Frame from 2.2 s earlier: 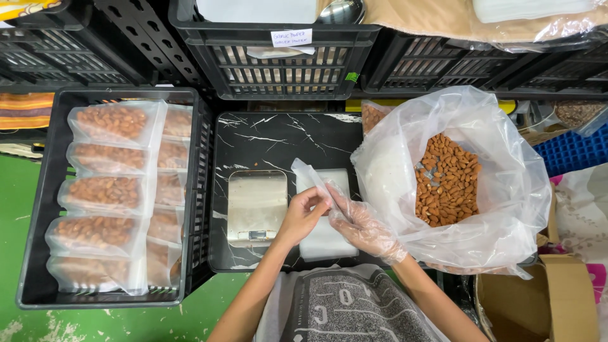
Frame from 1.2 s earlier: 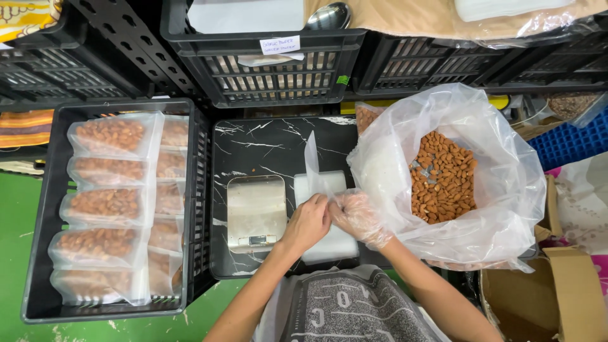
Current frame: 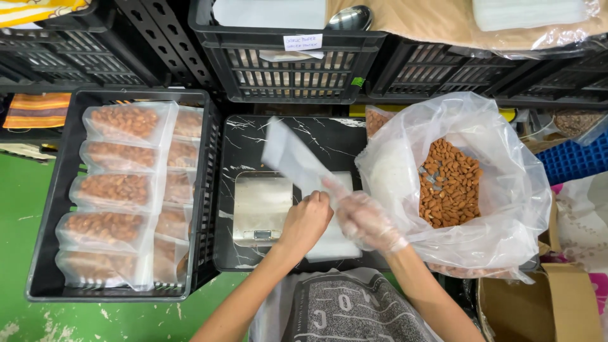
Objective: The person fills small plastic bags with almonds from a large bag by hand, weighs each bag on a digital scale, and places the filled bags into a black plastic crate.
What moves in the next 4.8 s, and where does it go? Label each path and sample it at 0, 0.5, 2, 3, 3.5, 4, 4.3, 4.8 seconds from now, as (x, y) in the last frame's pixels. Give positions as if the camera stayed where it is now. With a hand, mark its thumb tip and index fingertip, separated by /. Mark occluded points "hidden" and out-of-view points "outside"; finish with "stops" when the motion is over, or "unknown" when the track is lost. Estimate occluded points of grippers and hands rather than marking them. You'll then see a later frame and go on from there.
small clear plastic pouch: (298, 161) (336, 167) (346, 204) (367, 217) (346, 209) (353, 208) (400, 209) (400, 210)
left hand: (326, 207)/(323, 208) (353, 224)/(346, 224) (307, 176)/(307, 184) (316, 186)/(317, 190) (284, 187)/(284, 194) (388, 248)/(420, 207) (399, 241)/(406, 184) (409, 240)/(393, 182)
right hand: (346, 191)/(347, 199) (333, 158)/(325, 152) (352, 181)/(345, 186) (362, 215)/(342, 196) (360, 235)/(347, 201) (397, 222)/(391, 207) (445, 167)/(432, 171) (412, 223)/(391, 199)

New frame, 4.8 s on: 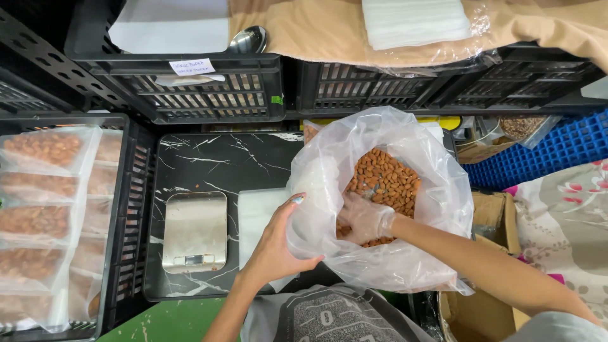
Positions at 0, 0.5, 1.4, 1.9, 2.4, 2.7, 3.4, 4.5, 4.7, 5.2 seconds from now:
small clear plastic pouch: (309, 228) (308, 229) (309, 236) (339, 228) (347, 226) (349, 224) (269, 234) (254, 236) stops
large plastic bag of almonds: (380, 198) (380, 198) (380, 198) (380, 198) (380, 198) (380, 198) (380, 198) (391, 190) (381, 195) (366, 203)
handful of almonds: hidden hidden (394, 194) (393, 210) (388, 210) (399, 215) hidden hidden hidden hidden
left hand: (321, 258)/(298, 200) (323, 259)/(292, 201) (373, 251)/(374, 190) (370, 252)/(356, 196) (367, 245)/(352, 194) (367, 245)/(349, 196) (298, 254)/(241, 218) (319, 120)/(338, 89) (369, 149)/(397, 117) (312, 161)/(329, 116)
right hand: (341, 236)/(324, 212) (350, 225)/(347, 224) (409, 176)/(403, 174) (418, 187)/(400, 191) (421, 191)/(392, 197) (417, 191)/(383, 195) (358, 238)/(359, 197) (461, 252)/(440, 245) (408, 204)/(416, 203) (409, 292)/(393, 254)

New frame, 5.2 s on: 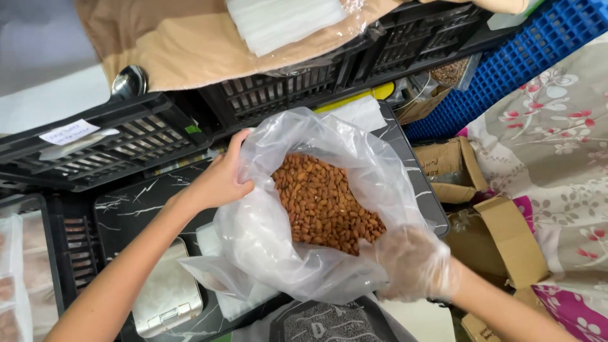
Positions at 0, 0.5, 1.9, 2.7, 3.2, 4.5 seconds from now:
small clear plastic pouch: (217, 276) (217, 276) (225, 283) (224, 242) (226, 237) (226, 234)
large plastic bag of almonds: (318, 205) (307, 213) (319, 217) stops
handful of almonds: hidden hidden (302, 207) (313, 198) (301, 202) (278, 216)
left hand: (250, 184)/(253, 133) (256, 204)/(257, 150) (267, 304)/(193, 258) (268, 274)/(240, 202) (275, 254)/(251, 184) (273, 245)/(248, 182)
right hand: (378, 284)/(356, 249) (300, 163)/(311, 163) (315, 185)/(308, 183) (339, 173)/(321, 173) (335, 176)/(311, 179) (316, 189)/(297, 195)

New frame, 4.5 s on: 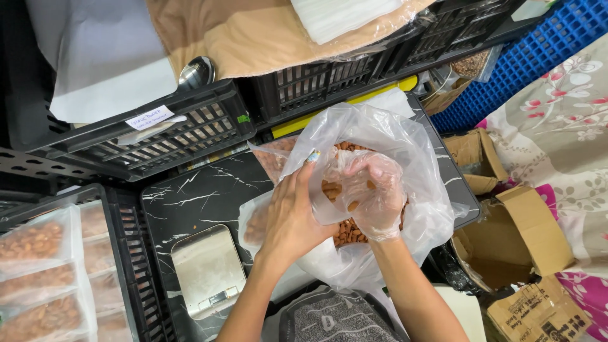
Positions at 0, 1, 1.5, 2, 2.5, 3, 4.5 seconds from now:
small clear plastic pouch: (290, 211) (292, 216) (281, 226) (282, 231) (284, 230) (288, 227) (192, 264)
left hand: (332, 221)/(311, 160) (327, 238)/(296, 178) (310, 245)/(268, 193) (307, 248)/(263, 197) (309, 249)/(269, 196) (318, 249)/(286, 194) (223, 258)/(133, 260)
right hand: (377, 165)/(357, 172) (362, 148)/(358, 145) (323, 216)/(325, 204) (323, 206)/(322, 213) (368, 169)/(359, 160) (379, 161)/(372, 167) (330, 176)/(329, 187)

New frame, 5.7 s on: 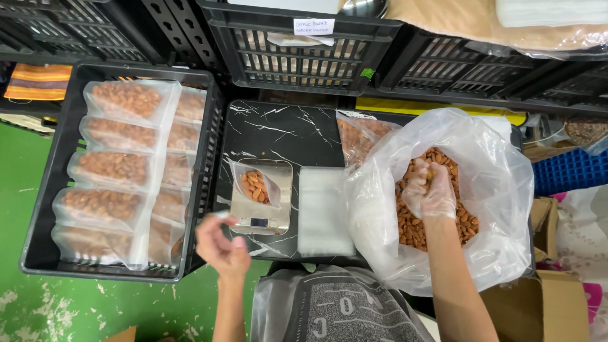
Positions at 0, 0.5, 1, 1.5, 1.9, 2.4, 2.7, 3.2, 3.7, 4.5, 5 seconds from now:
handful of almonds: (427, 177) (444, 196) (465, 204) (325, 155) (264, 145) hidden hidden hidden hidden hidden hidden
left hand: (244, 238)/(227, 217) (352, 233)/(346, 227) (356, 234)/(350, 229) (289, 217)/(221, 181) (280, 204)/(222, 158) (280, 203)/(218, 161) (247, 222)/(172, 171) (161, 226)/(144, 199) (157, 229)/(152, 203) (358, 213)/(363, 210) (371, 200)/(375, 201)
right hand: (427, 163)/(426, 168) (450, 180)/(456, 184) (475, 180)/(475, 194) (323, 122)/(324, 142) (267, 107)/(260, 129) (254, 122)/(259, 152) (274, 102)/(283, 140) (271, 102)/(284, 144) (245, 121)/(244, 159) (431, 149)/(432, 160) (387, 193)/(385, 198)

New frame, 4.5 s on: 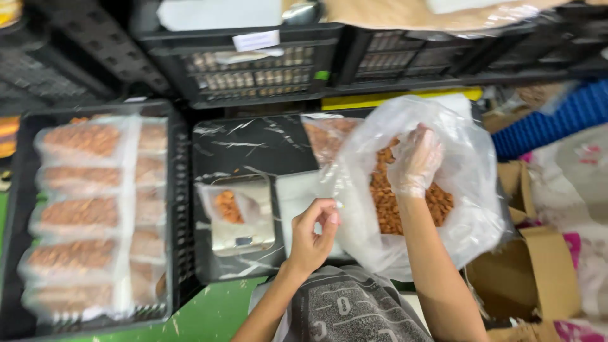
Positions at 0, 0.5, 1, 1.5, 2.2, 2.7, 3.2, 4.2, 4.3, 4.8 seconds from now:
left hand: (334, 213)/(339, 209) (346, 198)/(350, 197) (295, 219)/(298, 217) (168, 242)/(178, 238) (383, 229)/(382, 228) (390, 212)/(392, 212) (281, 218)/(283, 218) (163, 233)/(169, 232) (164, 231)/(170, 231) (185, 218)/(176, 201)
right hand: (396, 136)/(399, 147) (365, 186)/(365, 191) (337, 149)/(329, 145) (215, 188)/(223, 200) (389, 170)/(390, 167) (382, 179)/(384, 186) (301, 182)/(294, 178) (280, 176)/(276, 180) (296, 184)/(296, 185) (265, 234)/(268, 202)

